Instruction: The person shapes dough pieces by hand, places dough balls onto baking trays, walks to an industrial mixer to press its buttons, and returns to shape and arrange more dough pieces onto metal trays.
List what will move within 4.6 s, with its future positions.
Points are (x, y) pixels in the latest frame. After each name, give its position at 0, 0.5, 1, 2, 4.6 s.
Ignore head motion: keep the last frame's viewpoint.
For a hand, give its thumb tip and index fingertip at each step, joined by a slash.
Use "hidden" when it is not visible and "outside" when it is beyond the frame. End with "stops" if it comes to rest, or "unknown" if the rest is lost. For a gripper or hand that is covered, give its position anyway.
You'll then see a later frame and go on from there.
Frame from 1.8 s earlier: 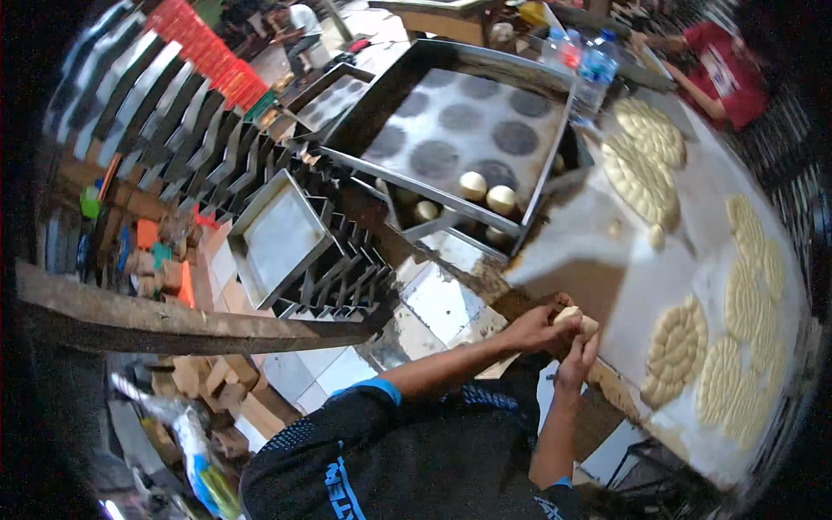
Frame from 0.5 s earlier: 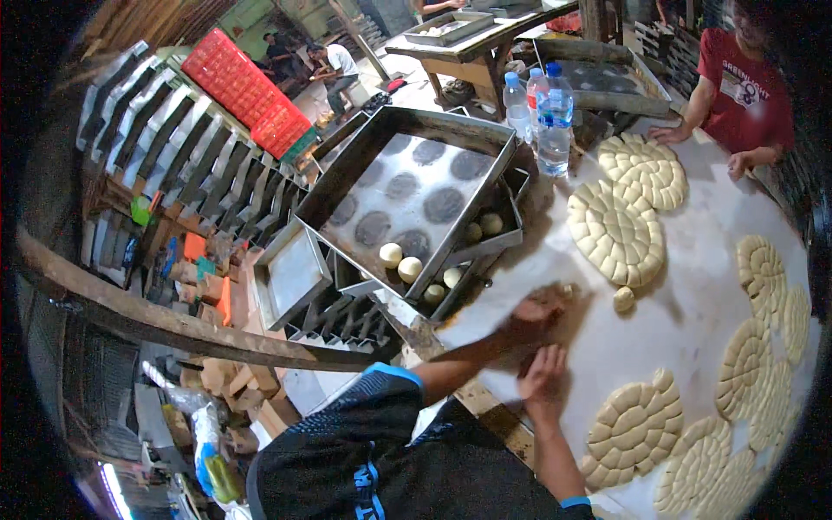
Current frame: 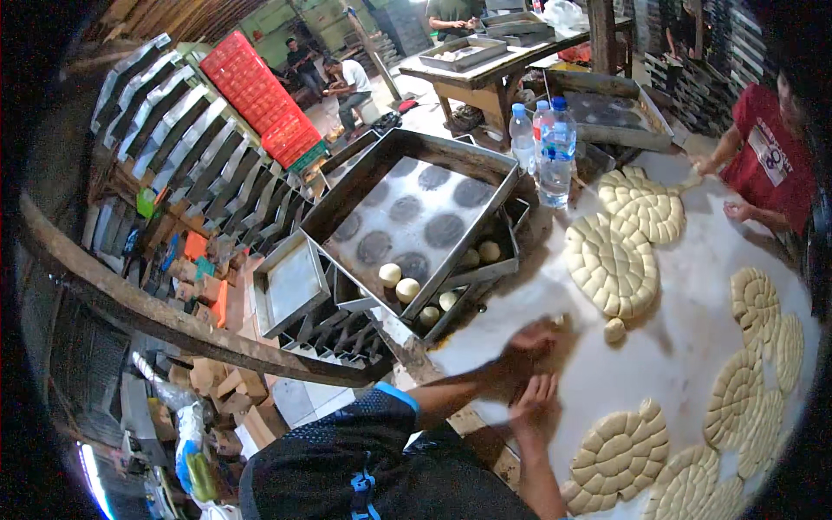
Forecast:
dough ball: hidden hidden (443, 338) (358, 250) (358, 250)
left hand: (533, 358)/(540, 349) (542, 378)/(552, 360) (381, 276)/(391, 252) (611, 412)/(616, 405) (529, 332)/(538, 320)
right hand: (529, 391)/(538, 381) (546, 395)/(550, 390) (445, 335)/(458, 326) (612, 516)/(609, 519) (541, 385)/(550, 376)

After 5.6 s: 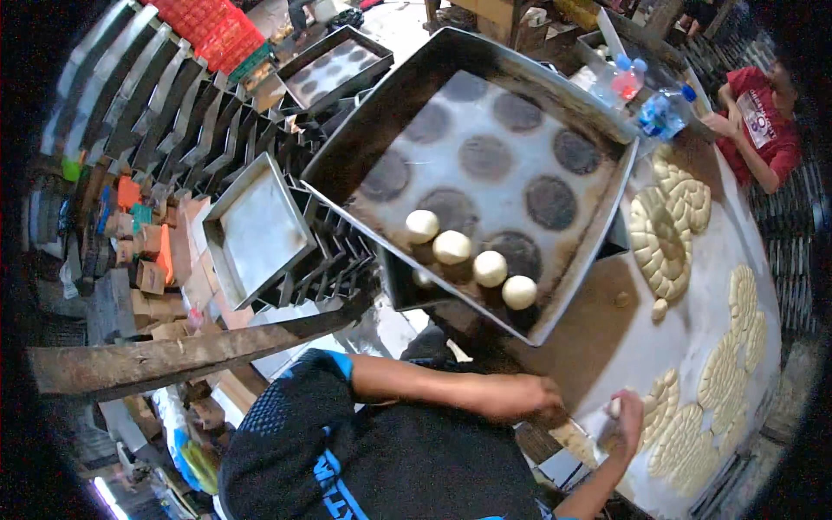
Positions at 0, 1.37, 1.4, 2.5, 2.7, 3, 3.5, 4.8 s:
dough ball: (615, 407) hidden hidden (350, 186) stops
dough ball: hidden (660, 366) (656, 369) (549, 337) hidden hidden hidden hidden
left hand: (534, 400)/(555, 392) (658, 375)/(670, 361) (654, 372)/(665, 363) (558, 335)/(562, 319) (556, 350)/(558, 332) (600, 326)/(599, 312) (607, 291)/(607, 280) (577, 334)/(579, 311)
right hand: (623, 388)/(615, 390) (627, 464)/(626, 466) (628, 464)/(627, 466) (593, 367)/(602, 370) (590, 397)/(594, 395) (580, 368)/(589, 364) (576, 358)/(583, 355) (590, 394)/(594, 405)

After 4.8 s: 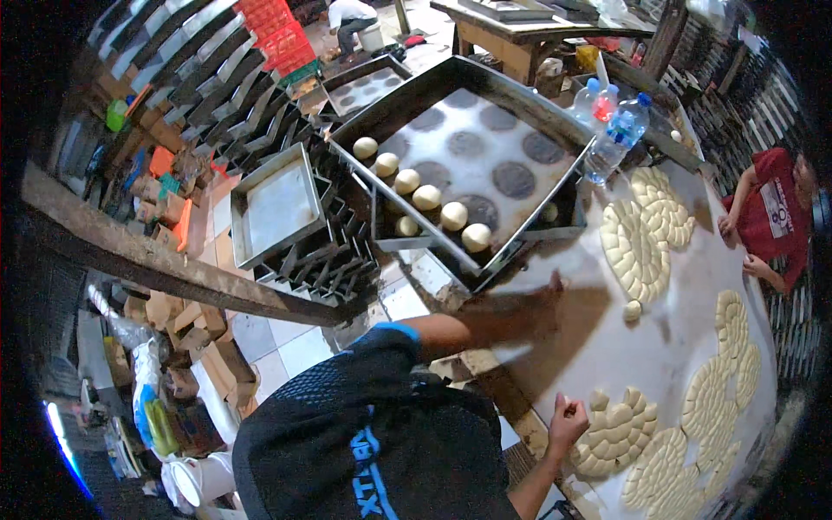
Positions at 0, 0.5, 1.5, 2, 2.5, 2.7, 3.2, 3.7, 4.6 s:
dough ball: hidden (552, 339) hidden hidden hidden hidden hidden (523, 241) (515, 214)
left hand: (557, 336)/(561, 315) (545, 334)/(550, 327) (613, 316)/(614, 295) (528, 317)/(532, 306) (534, 288)/(539, 282) (539, 344)/(545, 338) (530, 355)/(542, 345) (489, 201)/(503, 190) (568, 454)/(564, 441)
right hand: (563, 394)/(567, 408) (547, 339)/(555, 328) (558, 381)/(565, 390) (555, 382)/(564, 379) (561, 356)/(571, 350) (526, 379)/(538, 366) (538, 382)/(545, 373) (515, 238)/(534, 224) (571, 470)/(560, 475)

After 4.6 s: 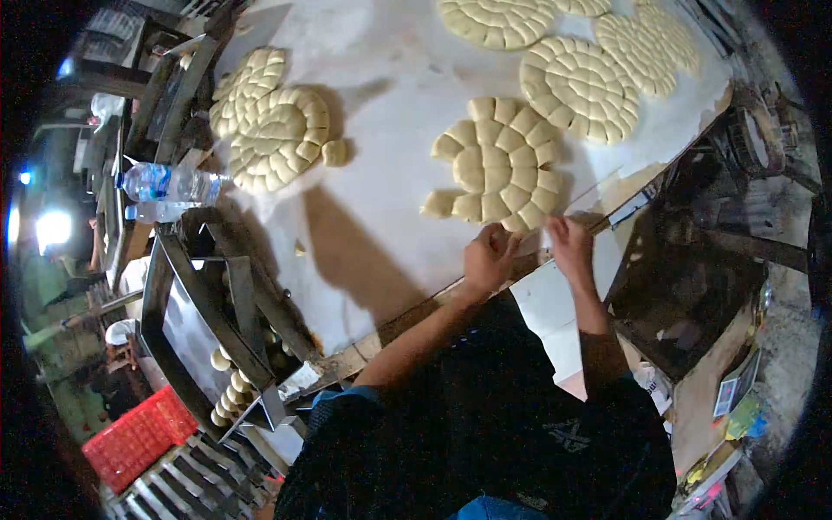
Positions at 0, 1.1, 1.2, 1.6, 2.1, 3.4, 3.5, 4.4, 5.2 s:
dough ball: (512, 226) (392, 295) (347, 297) hidden hidden hidden hidden hidden (216, 381)
dough ball: hidden (443, 276) (418, 249) hidden hidden hidden hidden hidden (260, 352)
left hand: (516, 232)/(501, 229) (396, 293)/(377, 281) (353, 298)/(349, 287) (344, 267)/(331, 267) (338, 274)/(334, 273) (377, 293)/(375, 281) (360, 295)/(355, 283) (351, 282)/(346, 277) (232, 382)/(209, 371)
right hand: (546, 217)/(551, 227) (448, 275)/(449, 266) (416, 254)/(424, 230) (399, 246)/(401, 230) (373, 259)/(369, 242) (397, 257)/(400, 255) (422, 281)/(421, 275) (422, 261)/(418, 251) (265, 344)/(258, 330)

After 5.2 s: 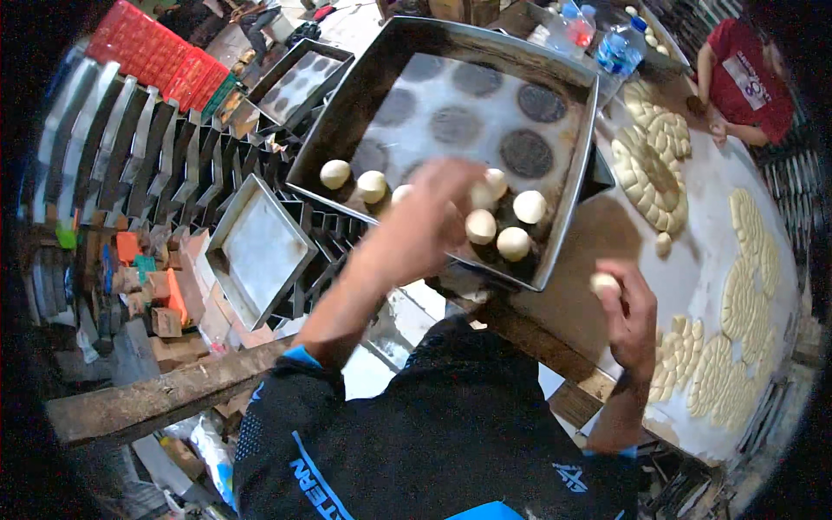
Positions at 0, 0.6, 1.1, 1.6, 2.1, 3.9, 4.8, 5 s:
dough ball: (478, 194) (457, 185) (440, 178) stops
dough ball: (603, 285) (402, 160) stops
dough ball: hidden hidden (644, 355) (564, 298) hidden hidden (371, 149) (371, 149)
dough ball: hidden hidden hidden hidden (632, 344) (642, 338) (343, 146) (343, 146)
left hand: (470, 213)/(485, 176) (565, 262)/(558, 193) (638, 362)/(645, 342) (571, 304)/(572, 283) (549, 322)/(553, 299) (560, 359)/(585, 348) (623, 356)/(636, 328) (645, 346)/(643, 336)
right hand: (604, 284)/(605, 265) (636, 314)/(638, 313) (634, 403)/(642, 399) (624, 358)/(643, 349) (635, 338)/(638, 329) (648, 321)/(637, 328) (613, 321)/(614, 321) (609, 398)/(611, 398)

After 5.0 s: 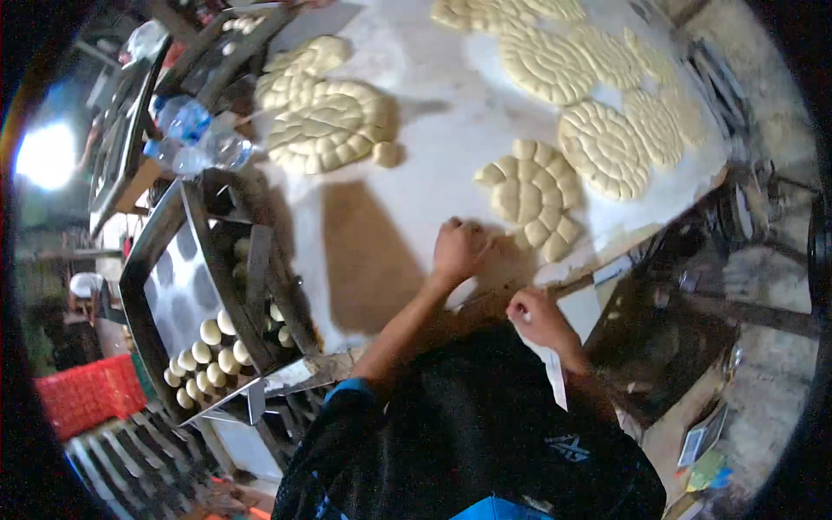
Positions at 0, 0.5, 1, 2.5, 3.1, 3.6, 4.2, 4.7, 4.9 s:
dough ball: (501, 243) (502, 242) (380, 324) hidden hidden (194, 315) (197, 313) stops
dough ball: hidden (541, 245) (402, 304) hidden (460, 236) (209, 293) stops
clump of cut dough pieces: (524, 192) (524, 192) (524, 192) (524, 192) (524, 192) (524, 192) (519, 208) (502, 210) (440, 254)
left hand: (490, 234)/(480, 228) (507, 245)/(492, 229) (400, 315)/(378, 290) (356, 260)/(348, 248) (344, 351)/(341, 320) (206, 310)/(175, 281) (504, 219)/(480, 218) (490, 231)/(463, 202) (430, 266)/(409, 235)
right hand: (509, 310)/(513, 305) (539, 273)/(552, 242) (402, 313)/(401, 292) (454, 224)/(455, 217) (444, 229)/(444, 232) (233, 314)/(223, 295) (587, 234)/(592, 235) (589, 228)/(593, 230) (560, 243)/(562, 245)

